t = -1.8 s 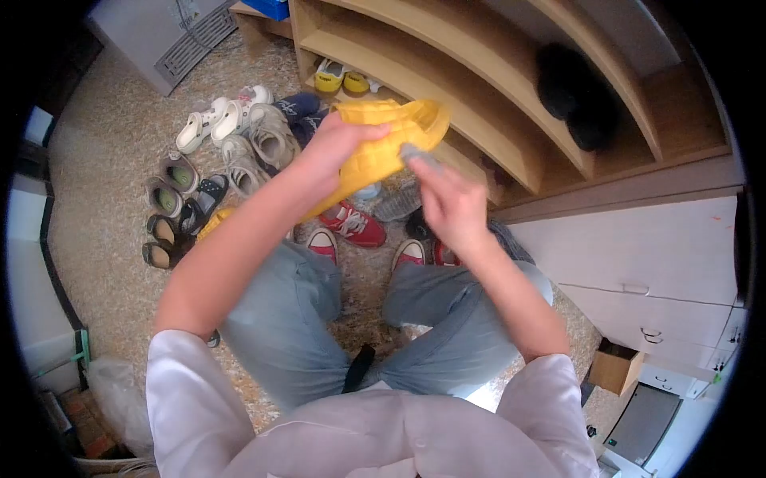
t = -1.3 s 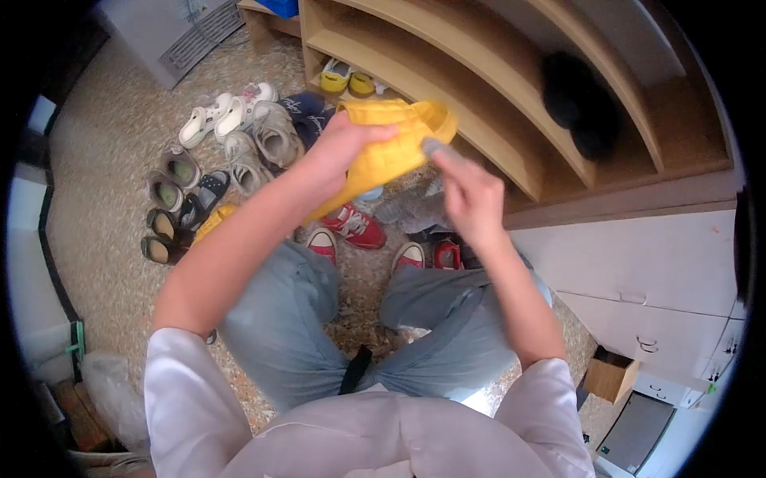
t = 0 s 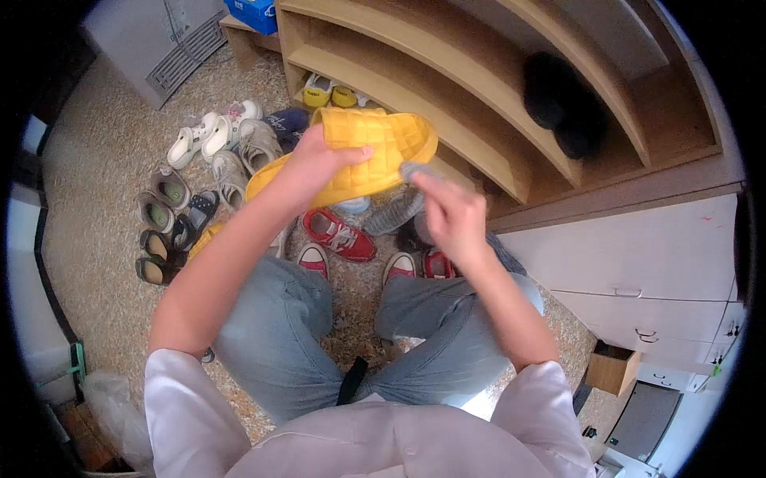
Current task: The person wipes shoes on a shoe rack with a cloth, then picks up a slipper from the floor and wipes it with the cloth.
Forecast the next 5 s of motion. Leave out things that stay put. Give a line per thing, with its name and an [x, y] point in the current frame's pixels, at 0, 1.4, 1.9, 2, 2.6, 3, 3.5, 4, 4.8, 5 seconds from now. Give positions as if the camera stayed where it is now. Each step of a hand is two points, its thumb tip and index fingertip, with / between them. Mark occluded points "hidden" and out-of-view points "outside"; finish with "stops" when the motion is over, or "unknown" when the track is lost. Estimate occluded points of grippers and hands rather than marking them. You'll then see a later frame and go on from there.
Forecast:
yellow quilted slipper: [351, 161] [352, 165] [350, 165] [358, 166] [368, 157] [363, 160] [361, 158] [361, 158] [363, 165] [364, 167]
small grey cloth: [410, 171] [416, 169] [433, 152] [448, 144] [389, 169] [389, 174] [356, 213] [381, 186] [371, 205] [385, 182]
left hand: [374, 151]/[374, 131] [365, 154]/[366, 136] [367, 154]/[368, 134] [376, 152]/[380, 136] [356, 111]/[383, 108] [354, 121]/[371, 111] [352, 120]/[370, 115] [348, 117]/[365, 109] [358, 128]/[374, 119] [358, 129]/[376, 121]
right hand: [428, 196]/[416, 178] [430, 194]/[417, 174] [445, 180]/[434, 158] [456, 171]/[449, 149] [403, 198]/[389, 176] [399, 206]/[382, 182] [377, 236]/[354, 219] [392, 212]/[373, 194] [387, 225]/[366, 211] [401, 206]/[384, 192]

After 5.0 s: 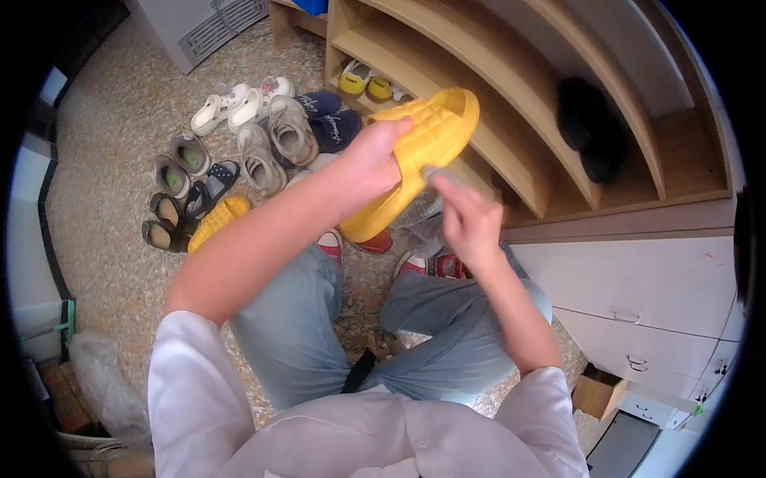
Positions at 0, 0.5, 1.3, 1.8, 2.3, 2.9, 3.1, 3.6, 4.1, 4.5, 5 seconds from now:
yellow quilted slipper: [410, 158] [410, 163] [415, 158] [418, 161] [420, 160] [424, 150] [423, 144] [428, 136] [428, 138] [431, 140] [424, 138]
small grey cloth: [432, 174] [402, 206] [422, 178] [443, 161] [418, 180] [446, 154] [445, 148] [454, 149] [469, 135] [492, 135] [466, 152]
left hand: [413, 120]/[428, 115] [414, 122]/[430, 124] [418, 122]/[434, 124] [421, 119]/[440, 117] [421, 115]/[439, 118] [431, 110]/[445, 113] [436, 109]/[447, 106] [447, 124]/[450, 111] [456, 143]/[459, 125] [463, 148]/[462, 128] [460, 149]/[461, 129]
right hand: [442, 200]/[431, 184] [420, 226]/[403, 212] [439, 201]/[424, 182] [451, 192]/[442, 168] [433, 208]/[419, 184] [452, 183]/[446, 159] [459, 177]/[447, 157] [464, 182]/[455, 160] [470, 171]/[468, 144] [494, 165]/[492, 140] [474, 179]/[468, 159]

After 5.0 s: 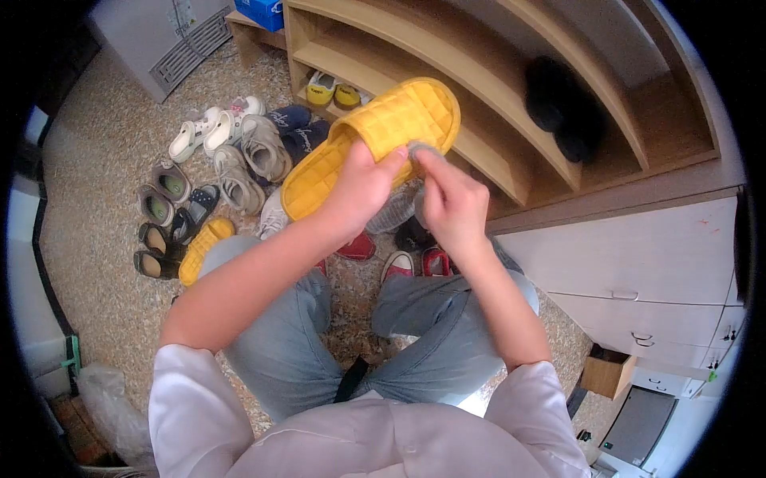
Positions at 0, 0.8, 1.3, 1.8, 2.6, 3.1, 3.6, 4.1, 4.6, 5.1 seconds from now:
small grey cloth: [419, 149] [432, 146] [432, 146] [431, 139] [432, 161] [447, 130] [469, 123] [449, 120] [461, 130] [485, 120]
left hand: [410, 148]/[411, 127] [414, 151]/[416, 131] [415, 154]/[417, 131] [410, 155]/[415, 135] [411, 163]/[414, 138] [417, 171]/[423, 145] [425, 176]/[429, 152] [418, 177]/[427, 156] [417, 182]/[424, 163] [413, 178]/[418, 160]
right hand: [431, 176]/[421, 157] [447, 162]/[438, 144] [449, 164]/[438, 146] [440, 170]/[431, 146] [444, 179]/[437, 160] [451, 167]/[447, 134] [474, 156]/[471, 130] [452, 156]/[447, 130] [465, 162]/[462, 138] [488, 148]/[485, 127]

